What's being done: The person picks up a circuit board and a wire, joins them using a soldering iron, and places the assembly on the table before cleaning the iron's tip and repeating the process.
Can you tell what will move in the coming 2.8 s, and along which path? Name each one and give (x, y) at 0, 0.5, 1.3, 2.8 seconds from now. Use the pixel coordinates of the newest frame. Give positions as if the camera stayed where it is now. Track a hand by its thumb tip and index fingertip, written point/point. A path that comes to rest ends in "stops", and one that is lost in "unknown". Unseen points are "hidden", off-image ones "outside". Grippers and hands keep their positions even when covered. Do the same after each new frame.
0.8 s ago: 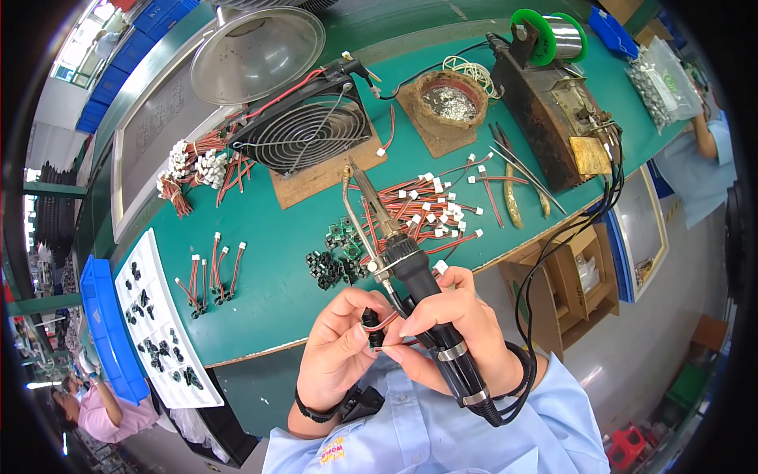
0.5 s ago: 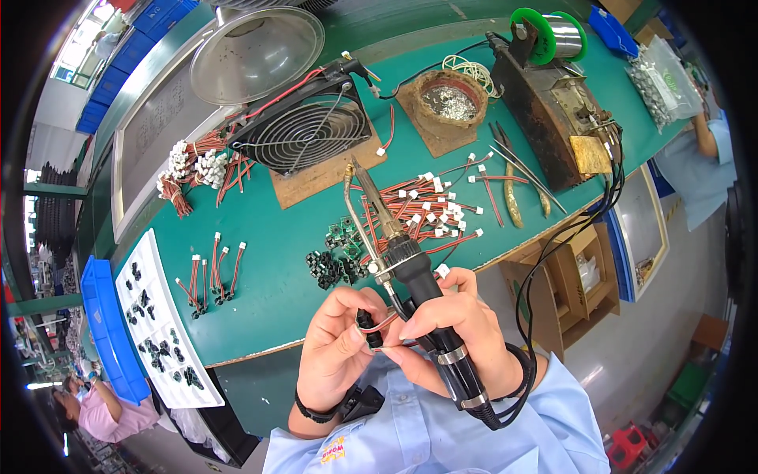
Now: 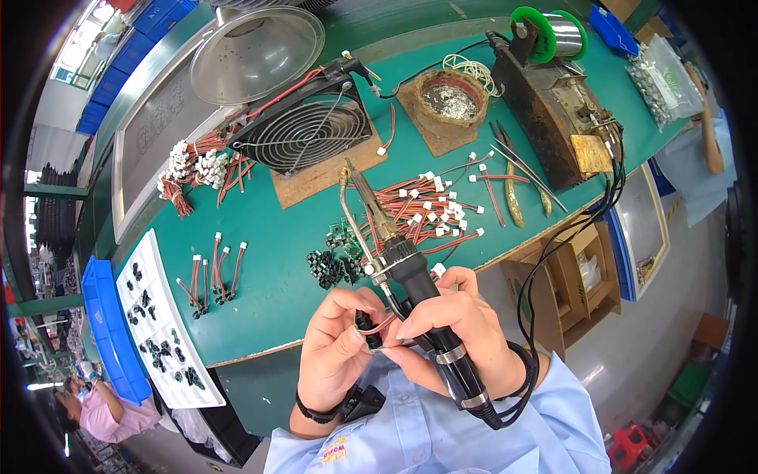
black soldering iron: (415, 280) (413, 280) (412, 281) (480, 295)
small circuit board with red and black wire: (370, 329) (371, 330) (369, 333) (326, 281)
right hand: (395, 345)/(409, 331) (393, 349)/(409, 328) (392, 347)/(405, 324) (453, 369)/(487, 297)

